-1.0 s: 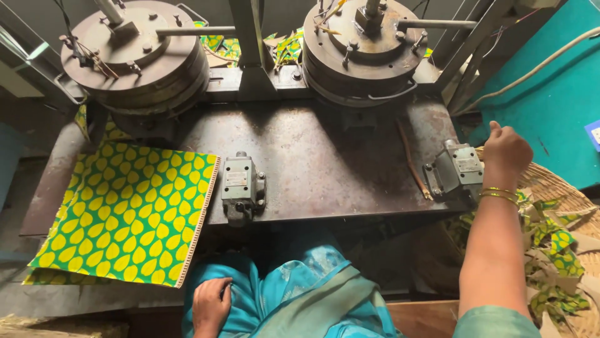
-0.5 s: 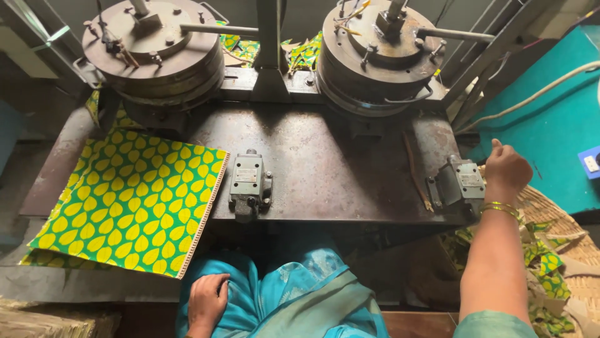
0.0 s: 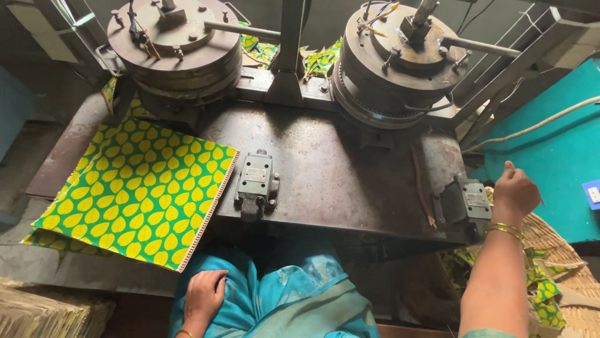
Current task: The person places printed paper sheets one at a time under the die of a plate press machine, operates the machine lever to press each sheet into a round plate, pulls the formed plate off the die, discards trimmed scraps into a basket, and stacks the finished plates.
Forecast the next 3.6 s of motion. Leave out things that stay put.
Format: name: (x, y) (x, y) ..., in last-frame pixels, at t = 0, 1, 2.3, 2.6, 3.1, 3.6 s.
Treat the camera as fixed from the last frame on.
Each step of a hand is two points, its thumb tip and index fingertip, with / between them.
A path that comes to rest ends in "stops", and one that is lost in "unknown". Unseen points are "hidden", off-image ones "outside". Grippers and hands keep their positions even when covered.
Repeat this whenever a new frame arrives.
green and yellow leaf-print paper plate: hidden hidden (369, 77) (372, 78) (338, 181) (501, 252)
black-handled press lever: (490, 184) (489, 182) (510, 219) (510, 219) hidden hidden
left hand: (224, 278)/(225, 273) (224, 276)/(227, 272) (226, 276)/(228, 267) (226, 274)/(229, 265) (229, 271)/(232, 265) (230, 260)/(230, 256)
right hand: (511, 162)/(509, 179) (513, 161)/(508, 178) (341, 111)/(349, 91) (345, 105)/(367, 90) (315, 221)/(312, 213) outside/(481, 313)

